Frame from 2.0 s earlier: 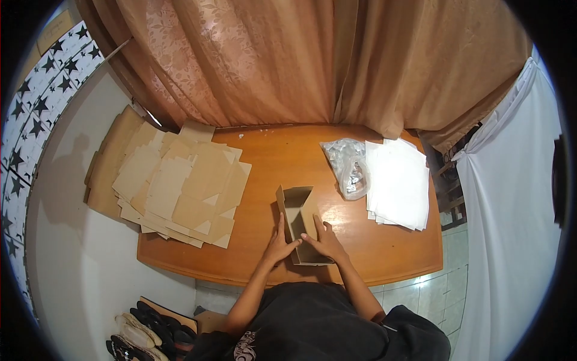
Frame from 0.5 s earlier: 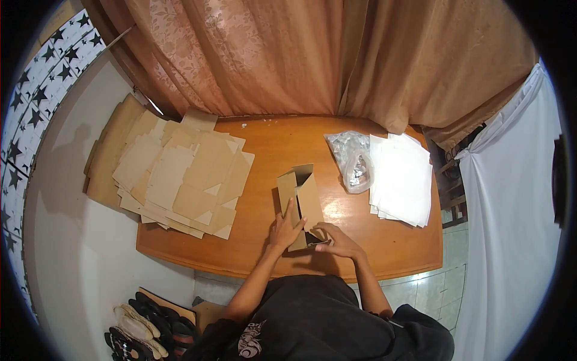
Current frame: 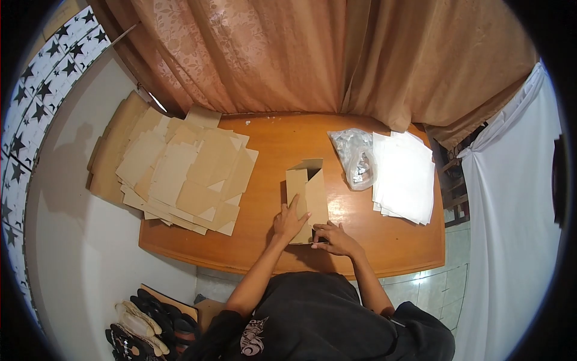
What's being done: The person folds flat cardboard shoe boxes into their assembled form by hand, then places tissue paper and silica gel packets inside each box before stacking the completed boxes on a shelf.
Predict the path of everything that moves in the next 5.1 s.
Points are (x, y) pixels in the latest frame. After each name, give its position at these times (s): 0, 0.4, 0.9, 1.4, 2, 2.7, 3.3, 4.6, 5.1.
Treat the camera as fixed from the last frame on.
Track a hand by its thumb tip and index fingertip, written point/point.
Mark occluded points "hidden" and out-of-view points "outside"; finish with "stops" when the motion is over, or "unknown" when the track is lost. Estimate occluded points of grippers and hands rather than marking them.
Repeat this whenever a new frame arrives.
brown cardboard shoe box: (306, 202) (304, 205) (304, 207) (303, 208) (304, 208) (306, 214) (305, 218) (301, 220) (318, 185)
left hand: (309, 215)/(296, 195) (306, 221)/(293, 199) (307, 221)/(294, 203) (305, 221)/(293, 202) (305, 222)/(293, 203) (306, 218)/(290, 203) (304, 217)/(292, 208) (319, 193)/(305, 178) (298, 195)/(280, 175)
right hand: (314, 247)/(318, 242) (316, 235)/(319, 231) (310, 234)/(310, 232) (313, 232)/(313, 226) (317, 228)/(328, 212) (318, 192)/(328, 175) (313, 200)/(305, 197) (323, 236)/(317, 238) (336, 224)/(358, 199)

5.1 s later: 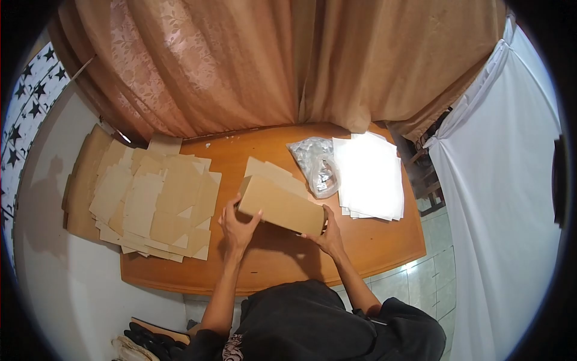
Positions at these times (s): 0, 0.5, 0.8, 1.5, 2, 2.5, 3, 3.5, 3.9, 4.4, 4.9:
brown cardboard shoe box: (280, 200) (288, 219) (288, 219) (270, 182) stops
white tissue paper sheet: hidden hidden hidden hidden hidden (377, 175) (376, 170) (384, 165) (378, 173) (291, 221) (287, 224)
left hand: (260, 213)/(240, 197) (266, 247)/(243, 233) (260, 245)/(246, 232) (272, 256)/(271, 248) (327, 260)/(328, 255) (365, 214)/(363, 211) (369, 213)/(371, 199) (372, 188)/(375, 185) (345, 184)/(343, 183) (258, 228)/(260, 227) (246, 234)/(245, 231)
right hand: (302, 236)/(322, 208) (309, 246)/(322, 229) (311, 243)/(326, 223) (323, 261)/(339, 243) (347, 263)/(360, 249) (378, 221)/(382, 210) (378, 213)/(377, 205) (392, 196)/(399, 178) (376, 205)/(402, 189) (326, 219)/(340, 209) (330, 213)/(340, 201)

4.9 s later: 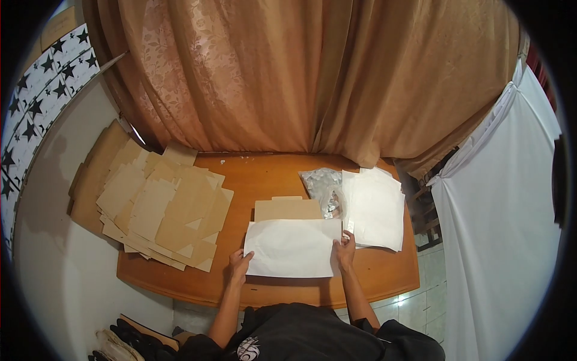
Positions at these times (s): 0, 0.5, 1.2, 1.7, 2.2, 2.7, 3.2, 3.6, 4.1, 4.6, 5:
left hand: (253, 252)/(252, 250) (254, 254)/(250, 255) (253, 245)/(245, 239) (272, 250)/(275, 240) (278, 262)/(277, 239) (276, 261)/(276, 240) (278, 263)/(275, 239) (279, 249)/(278, 239) (330, 237)/(328, 233) (337, 228)/(334, 225) (338, 226)/(335, 223)
right hand: (334, 241)/(344, 231) (330, 238)/(339, 229) (325, 240)/(336, 226) (305, 251)/(306, 237) (301, 252)/(303, 235) (304, 252)/(301, 239) (300, 252)/(300, 239) (300, 250)/(303, 240) (339, 236)/(338, 234) (333, 219)/(332, 210) (335, 219)/(336, 212)

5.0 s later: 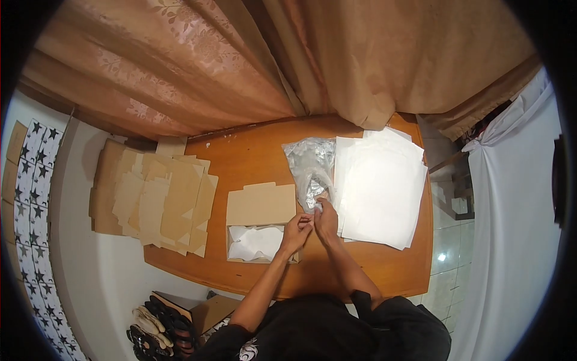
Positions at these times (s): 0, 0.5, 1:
small white silica gel packet: (318, 207) (282, 232) hidden
left hand: (312, 223)/(311, 218) (272, 237)/(272, 232) (230, 228)/(228, 225)
right hand: (318, 208)/(319, 199) (285, 227)/(286, 226) (286, 223)/(297, 215)

